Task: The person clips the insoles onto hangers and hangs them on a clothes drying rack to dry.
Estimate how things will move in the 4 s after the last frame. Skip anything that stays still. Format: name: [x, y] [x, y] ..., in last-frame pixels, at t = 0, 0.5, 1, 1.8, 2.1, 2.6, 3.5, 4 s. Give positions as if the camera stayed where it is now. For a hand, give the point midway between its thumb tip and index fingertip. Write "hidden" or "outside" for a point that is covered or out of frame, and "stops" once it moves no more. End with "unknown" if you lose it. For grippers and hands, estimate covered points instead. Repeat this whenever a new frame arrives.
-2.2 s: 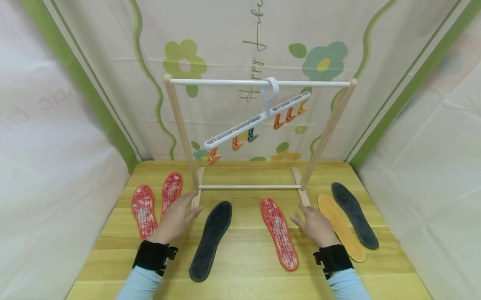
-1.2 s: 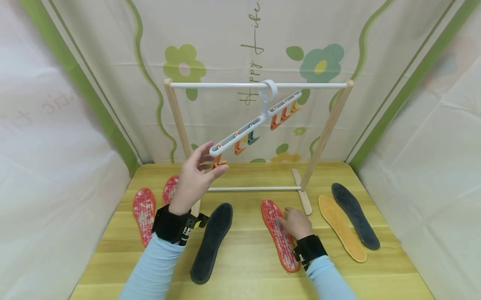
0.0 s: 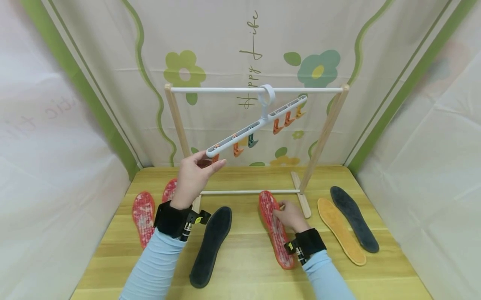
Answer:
red patterned insole: [275, 228] [256, 200] [243, 203] [230, 197] [230, 197] [231, 197] [225, 196] [221, 185]
left hand: [221, 158] [219, 157] [218, 154] [215, 150] stops
right hand: [275, 212] [261, 194] [246, 190] [232, 186] [231, 185] [232, 185] [227, 182] [225, 181]

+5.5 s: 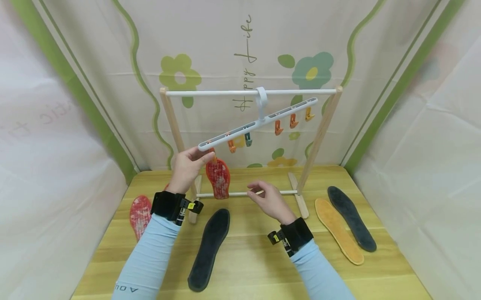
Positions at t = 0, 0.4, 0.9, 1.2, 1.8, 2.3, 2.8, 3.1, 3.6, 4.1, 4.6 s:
left hand: [212, 150] [213, 151] [207, 157] [201, 167] [194, 199] [200, 217] [206, 226] [207, 227] [209, 227] stops
right hand: [247, 191] [252, 193] [257, 195] [262, 197] [268, 204] [268, 210] [267, 209] [265, 201] [252, 171] [234, 146] [223, 141]

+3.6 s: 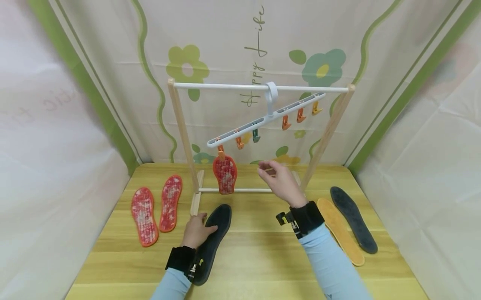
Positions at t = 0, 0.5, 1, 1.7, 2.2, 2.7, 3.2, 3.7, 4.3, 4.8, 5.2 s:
dark gray insole: [212, 242] [212, 243] [212, 244] [213, 235] [217, 204] [219, 196] [220, 193] [221, 191] stops
white hanger with colored clips: [268, 118] [268, 118] [267, 119] [257, 121] stops
left hand: [210, 222] [211, 223] [213, 223] [211, 214] [210, 194] [212, 185] [212, 181] [214, 179] stops
right hand: [258, 169] [241, 142] [230, 137] [218, 137] [215, 137] [215, 137] [215, 138] [216, 136] stops

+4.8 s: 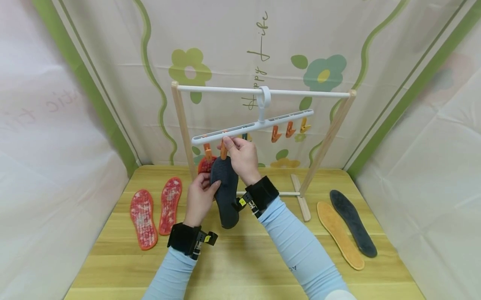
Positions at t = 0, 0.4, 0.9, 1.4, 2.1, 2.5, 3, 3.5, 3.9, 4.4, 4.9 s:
dark gray insole: [226, 192] [227, 192] [229, 190] [228, 187] [224, 179] [219, 176] [219, 175] [222, 175] [227, 174] [232, 175] [232, 168]
left hand: [217, 179] [218, 179] [220, 177] [219, 175] [215, 170] [211, 167] [209, 165] [212, 166] [215, 167] [215, 167] [208, 179]
right hand: [222, 138] [222, 138] [222, 139] [222, 141] [217, 139] [214, 137] [218, 139] [233, 153] [249, 163] [264, 173] [285, 189]

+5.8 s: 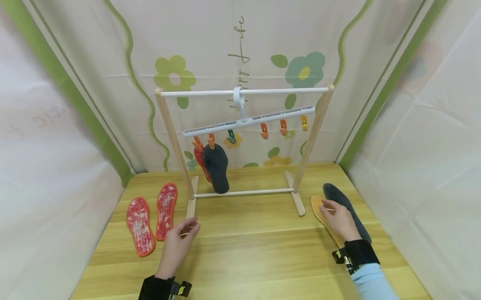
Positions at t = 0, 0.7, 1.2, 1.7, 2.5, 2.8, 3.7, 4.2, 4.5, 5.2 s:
yellow insole: [327, 220] [328, 223] [327, 224] [328, 223] [307, 209] [296, 206] [279, 202] [264, 193] [254, 184] [246, 178]
left hand: [197, 224] [199, 247] [200, 246] [204, 227] [216, 156] [222, 140] [231, 130] stops
right hand: [323, 204] [328, 210] [327, 209] [330, 206] [309, 198] [297, 197] [278, 192] [264, 184] [256, 177] [248, 171]

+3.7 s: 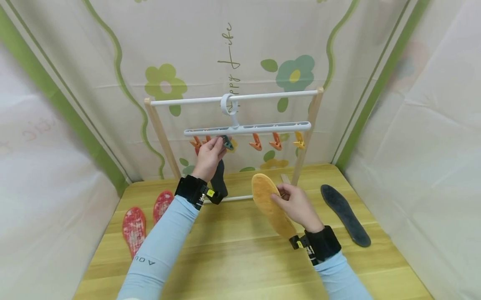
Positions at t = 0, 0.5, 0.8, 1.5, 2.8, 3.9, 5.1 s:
yellow insole: [272, 206] [257, 197] [247, 189] [238, 183] [232, 175] [224, 172] [228, 169]
right hand: [272, 196] [258, 188] [250, 181] [242, 176] [235, 170] [227, 167] [272, 180]

